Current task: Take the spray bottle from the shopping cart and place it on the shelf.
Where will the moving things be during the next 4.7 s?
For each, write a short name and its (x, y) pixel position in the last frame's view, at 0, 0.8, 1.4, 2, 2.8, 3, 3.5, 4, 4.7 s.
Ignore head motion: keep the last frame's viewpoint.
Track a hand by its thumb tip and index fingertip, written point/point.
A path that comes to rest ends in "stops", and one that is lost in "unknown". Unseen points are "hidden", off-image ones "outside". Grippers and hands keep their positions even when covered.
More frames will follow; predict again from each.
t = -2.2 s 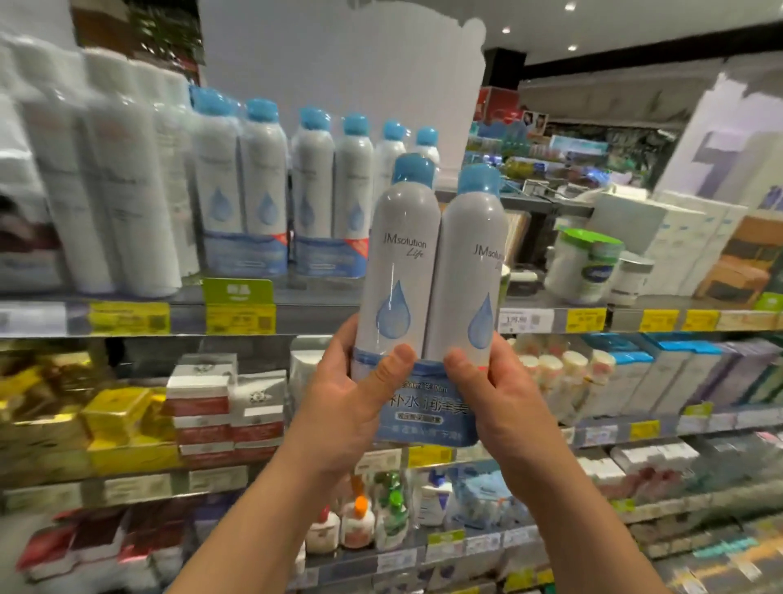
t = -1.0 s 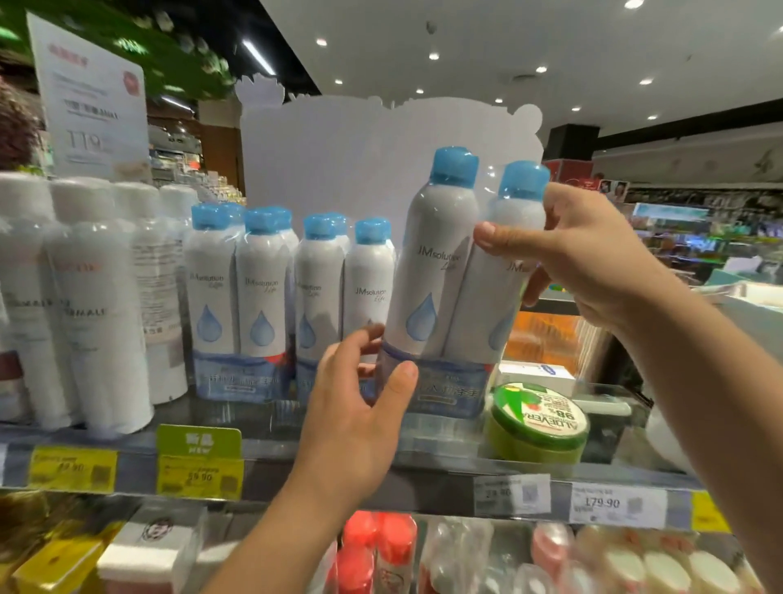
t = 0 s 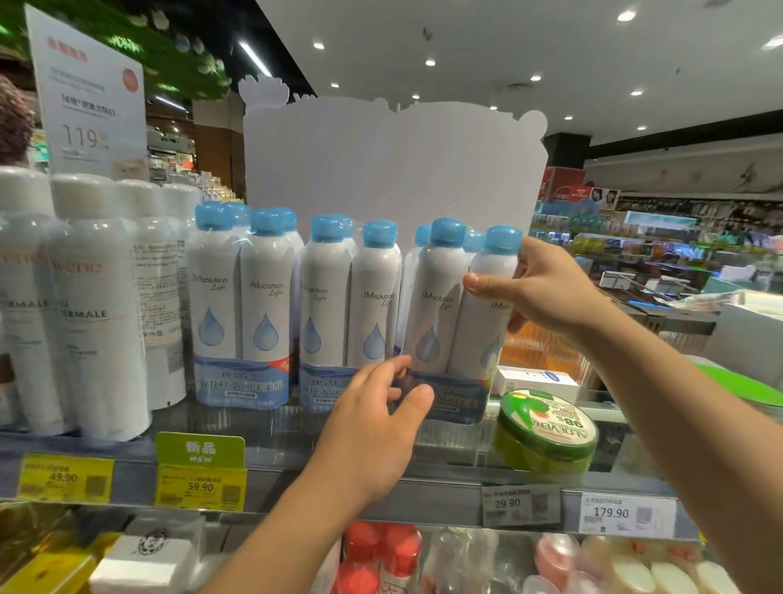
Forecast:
left hand: (421, 380)/(414, 347) (425, 379)/(419, 350) (439, 390)/(419, 347) (379, 428)/(393, 367) outside unknown
right hand: (464, 277)/(477, 267) (468, 299)/(484, 263) (482, 288)/(498, 271) (477, 331)/(488, 326) outside unknown

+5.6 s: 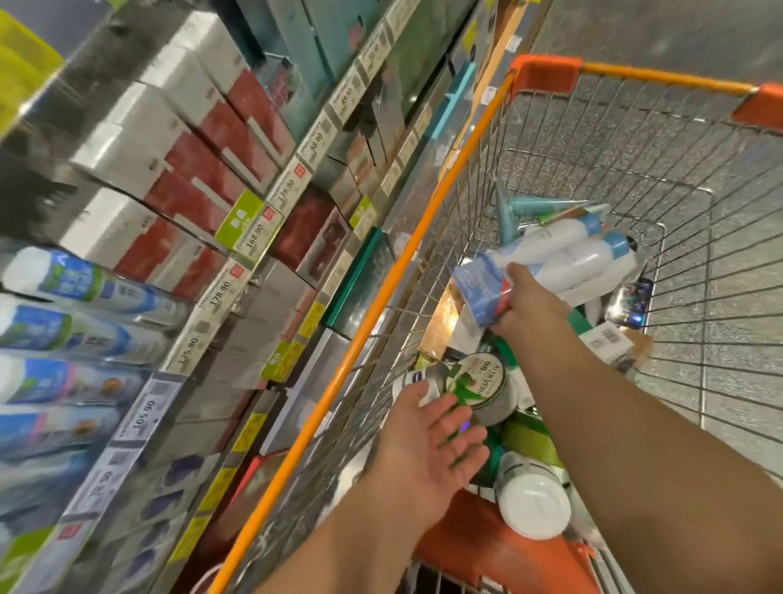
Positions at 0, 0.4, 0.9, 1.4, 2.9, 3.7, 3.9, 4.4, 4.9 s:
twin pack of white spray bottles with blue caps: (538, 267) (545, 337) (605, 580) hidden hidden hidden hidden hidden hidden
right hand: (503, 259)/(536, 286) (539, 337)/(532, 343) unknown

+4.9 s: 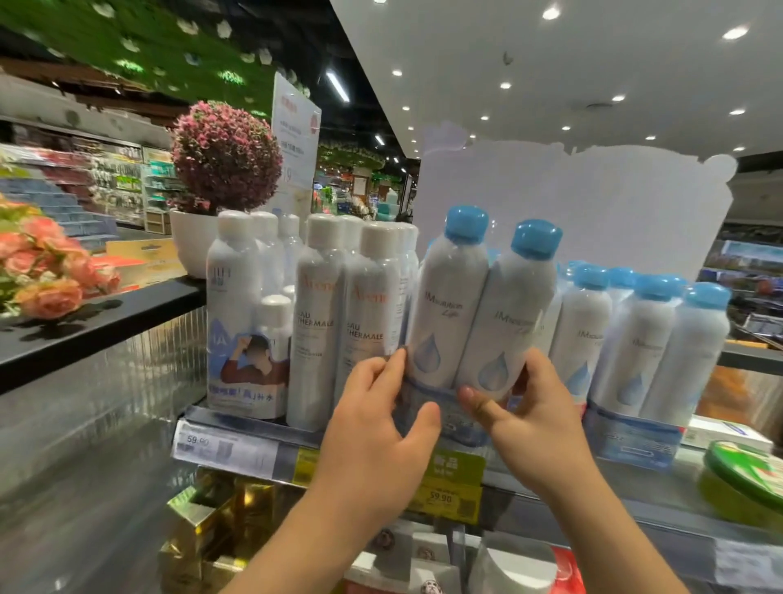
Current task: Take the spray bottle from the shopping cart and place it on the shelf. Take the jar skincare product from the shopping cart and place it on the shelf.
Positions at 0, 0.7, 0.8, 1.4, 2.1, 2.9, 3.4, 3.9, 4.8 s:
twin pack of white spray bottles with blue caps: (473, 328) (456, 340) (457, 340) (450, 347) (425, 371) hidden hidden hidden hidden
left hand: (435, 393)/(404, 328) (449, 409)/(410, 340) (450, 412)/(411, 342) (450, 427)/(424, 350) outside/(502, 489) unknown
right hand: (462, 394)/(484, 366) (448, 415)/(469, 381) (447, 414)/(466, 379) (467, 404)/(487, 371) outside unknown

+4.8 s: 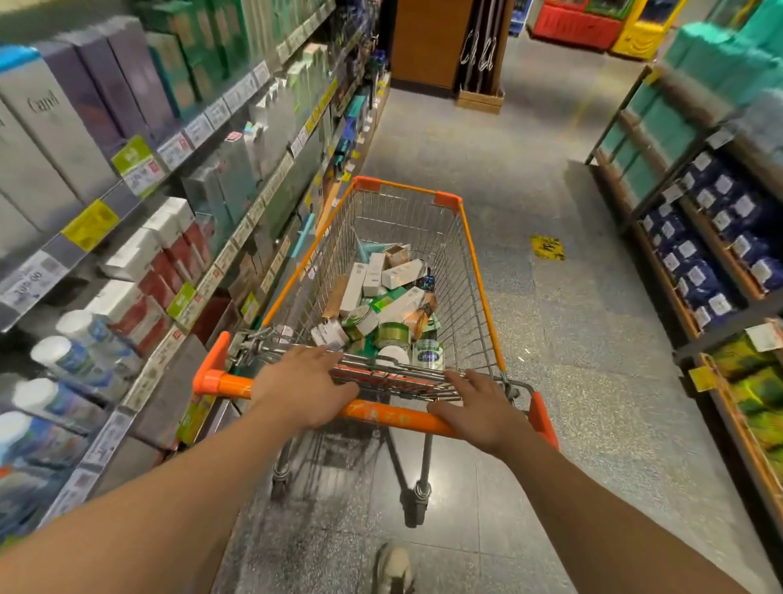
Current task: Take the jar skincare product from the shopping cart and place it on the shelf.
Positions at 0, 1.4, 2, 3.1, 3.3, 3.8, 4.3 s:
green aloe vera gel jar: (393, 334) (393, 334) (393, 334) (388, 258) (358, 215) (198, 153) outside
wire shopping cart with orange trim: (385, 306) (406, 234) (398, 216) (398, 216) (398, 216) (398, 216) hidden
left hand: (359, 377)/(343, 340) (377, 280)/(357, 287) (387, 250)/(380, 261) (362, 212)/(366, 223) (329, 171)/(369, 184) (105, 98)/(188, 87) unknown
right hand: (429, 402)/(447, 366) (450, 304)/(460, 316) (397, 292)/(422, 289) (383, 231)/(407, 221) (369, 188)/(388, 167) (198, 122)/(194, 71) outside

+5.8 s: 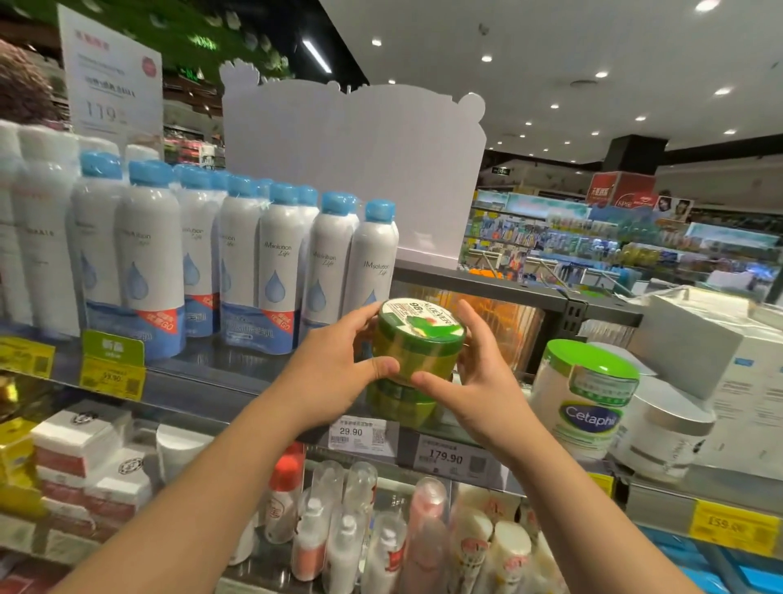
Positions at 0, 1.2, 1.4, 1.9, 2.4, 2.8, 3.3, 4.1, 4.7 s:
left hand: (394, 365)/(390, 299) (395, 382)/(388, 308) (396, 382)/(384, 310) (367, 370)/(351, 313) (378, 525)/(395, 447) outside unknown
right hand: (409, 382)/(451, 303) (411, 399)/(454, 313) (410, 396)/(459, 313) (443, 367)/(487, 318) (494, 540)/(517, 492) outside unknown

